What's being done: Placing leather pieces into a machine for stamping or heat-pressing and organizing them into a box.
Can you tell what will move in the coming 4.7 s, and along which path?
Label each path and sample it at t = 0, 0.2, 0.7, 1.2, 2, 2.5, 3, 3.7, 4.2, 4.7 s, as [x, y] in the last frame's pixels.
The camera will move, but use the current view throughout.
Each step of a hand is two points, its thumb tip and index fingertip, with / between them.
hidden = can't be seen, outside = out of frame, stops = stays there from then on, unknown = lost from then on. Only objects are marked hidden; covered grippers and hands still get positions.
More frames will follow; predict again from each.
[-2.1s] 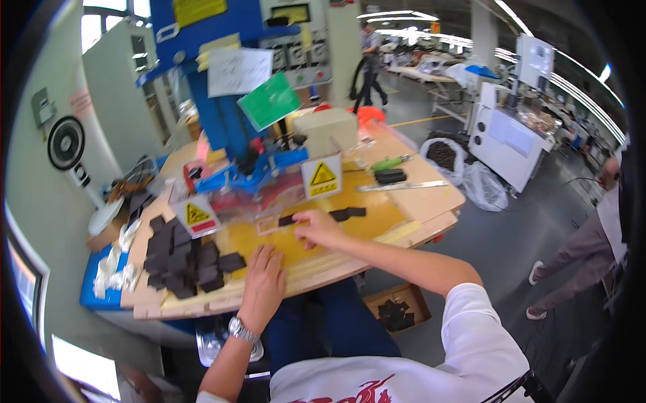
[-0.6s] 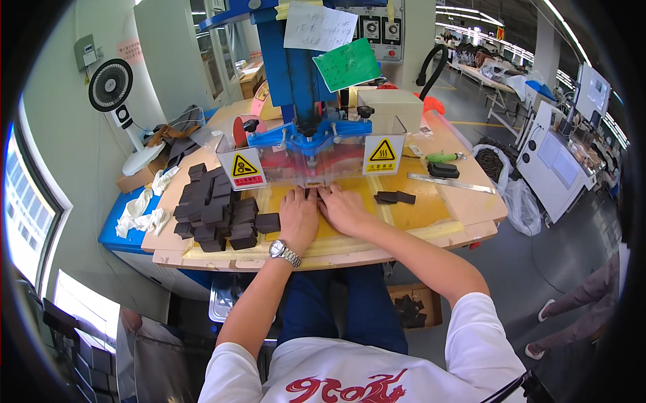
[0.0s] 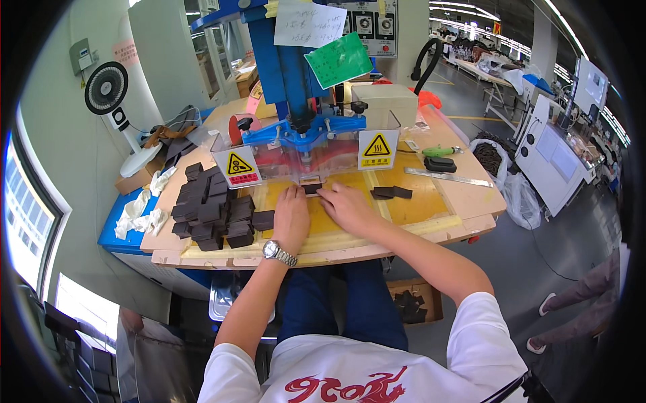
dark rectangular leather piece: [263, 219] [263, 219] [263, 219] [263, 219] [270, 210] [343, 214] [339, 226] [336, 225] stops
left hand: [302, 202]/[301, 189] [302, 202]/[302, 192] [303, 207]/[301, 197] [344, 323]/[349, 317] [347, 320]/[349, 318] [343, 284]/[349, 270] [335, 236]/[329, 217] [333, 235]/[327, 224] stops
right hand: [322, 203]/[321, 193] [325, 204]/[323, 195] [328, 204]/[326, 194] [298, 226]/[295, 214] [276, 221]/[274, 201] [346, 229]/[347, 211] [343, 238]/[343, 220] [345, 237]/[343, 221] [359, 232]/[365, 195] [362, 315]/[359, 294]

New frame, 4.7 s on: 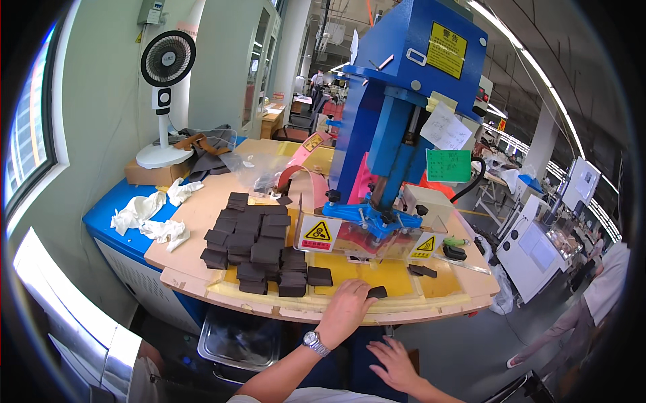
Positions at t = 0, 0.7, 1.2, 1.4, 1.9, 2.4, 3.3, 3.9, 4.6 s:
right hand: [373, 373]/[373, 355] [370, 394]/[361, 388] outside outside outside [405, 329]/[390, 332] [398, 283]/[393, 284] [383, 302]/[380, 287] [382, 304]/[380, 291]

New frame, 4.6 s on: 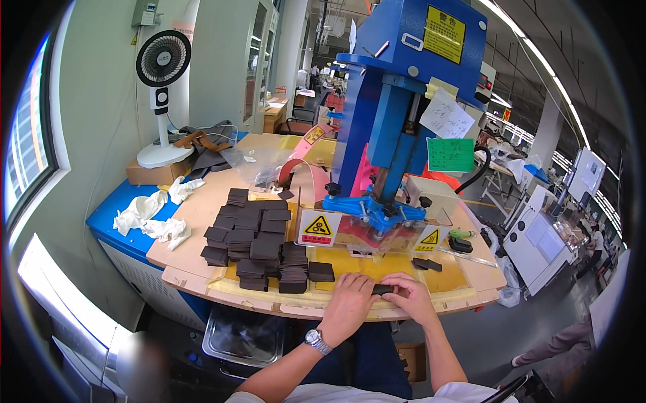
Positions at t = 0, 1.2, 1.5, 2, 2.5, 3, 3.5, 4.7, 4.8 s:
dark rectangular leather piece: hidden hidden hidden hidden hidden [359, 247] [357, 250] [437, 267] [437, 267]
dark rectangular leather piece: [382, 289] [381, 289] [380, 289] [379, 289] [381, 289] [376, 287] [375, 290] [364, 259] [364, 256]
left hand: [377, 298]/[373, 283] [375, 299]/[374, 283] [375, 299]/[373, 285] [374, 299]/[371, 284] [374, 300]/[371, 287] [369, 298]/[369, 283] [368, 299]/[368, 284] [359, 268]/[357, 254] [355, 267]/[353, 250]
right hand: [385, 299]/[383, 285] [383, 299]/[384, 286] [383, 299]/[383, 286] [383, 300]/[383, 285] [383, 299]/[386, 285] [393, 259]/[387, 257] [362, 252]/[363, 257] [375, 278]/[368, 261] [371, 274]/[366, 257]

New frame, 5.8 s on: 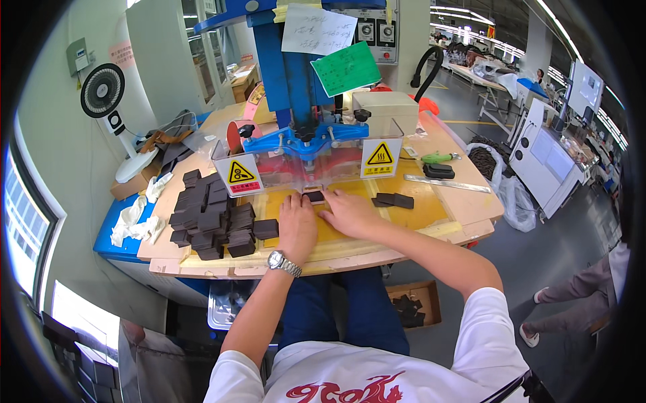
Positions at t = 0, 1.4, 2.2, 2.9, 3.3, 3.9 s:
right hand: [323, 215]/[325, 191] [324, 212]/[325, 205] [316, 214]/[317, 205] [318, 214]/[317, 204] [319, 209]/[323, 198] [322, 215]/[324, 205]

